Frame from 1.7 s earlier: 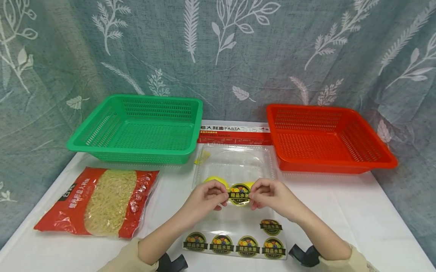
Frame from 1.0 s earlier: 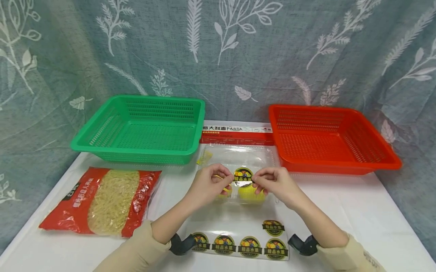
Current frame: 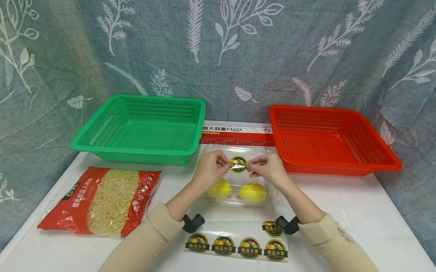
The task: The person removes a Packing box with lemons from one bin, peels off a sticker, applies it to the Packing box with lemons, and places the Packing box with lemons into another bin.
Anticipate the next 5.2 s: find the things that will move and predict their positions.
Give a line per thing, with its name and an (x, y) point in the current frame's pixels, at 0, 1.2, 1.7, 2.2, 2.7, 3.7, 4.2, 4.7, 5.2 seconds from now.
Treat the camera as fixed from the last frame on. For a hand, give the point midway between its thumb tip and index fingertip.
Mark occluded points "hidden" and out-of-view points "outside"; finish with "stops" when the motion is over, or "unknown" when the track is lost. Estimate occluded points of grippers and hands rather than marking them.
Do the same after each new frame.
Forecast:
left hand: (221, 165) (221, 165) (221, 166) (221, 166) (222, 167) (223, 168) (215, 164) (201, 165) (195, 166)
right hand: (237, 165) (237, 166) (238, 166) (238, 166) (237, 167) (233, 168) (237, 169) (243, 167) (251, 166)

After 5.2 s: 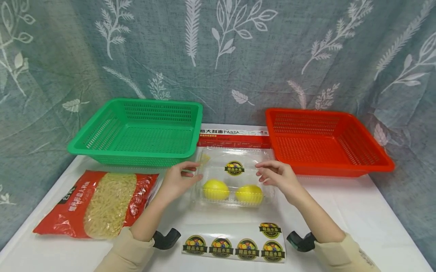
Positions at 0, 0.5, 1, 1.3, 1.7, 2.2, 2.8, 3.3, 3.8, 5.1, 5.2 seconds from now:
round black and gold fruit sticker: (234, 168) (234, 168) (234, 168) (234, 168) (234, 168) (235, 168) (235, 168) (236, 163) (234, 161) (237, 141) (238, 141)
clear plastic box with two lemons: (234, 178) (234, 178) (234, 178) (234, 178) (234, 178) (235, 177) (235, 177) (238, 173) (237, 171) (241, 152) (242, 151)
left hand: (192, 168) (191, 167) (194, 165) (195, 165) (195, 165) (195, 164) (194, 164) (195, 160) (193, 159) (193, 141) (193, 139)
right hand: (248, 167) (261, 171) (271, 171) (279, 170) (292, 169) (301, 167) (308, 169) (317, 164) (321, 163) stops

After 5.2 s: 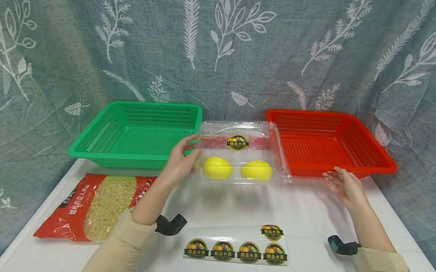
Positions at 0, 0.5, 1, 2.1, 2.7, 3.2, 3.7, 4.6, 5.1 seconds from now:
round black and gold fruit sticker: (237, 143) (245, 132) (254, 121) (294, 116) (307, 117) (315, 120) (316, 124) (312, 133) (313, 135)
clear plastic box with two lemons: (241, 153) (248, 142) (257, 132) (298, 127) (311, 127) (319, 130) (318, 134) (315, 141) (314, 142)
left hand: (193, 141) (200, 130) (210, 121) (248, 115) (261, 117) (269, 120) (272, 124) (273, 131) (275, 133)

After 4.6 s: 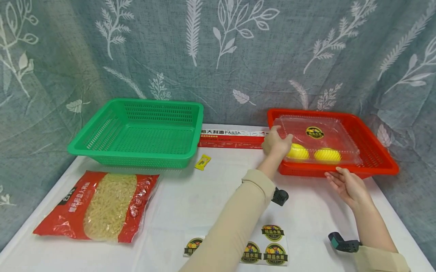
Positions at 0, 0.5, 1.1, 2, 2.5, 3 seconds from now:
round black and gold fruit sticker: (314, 132) (315, 134) (317, 137) (322, 139) stops
left hand: (275, 130) (277, 132) (285, 142) (292, 156) (288, 153) (290, 151)

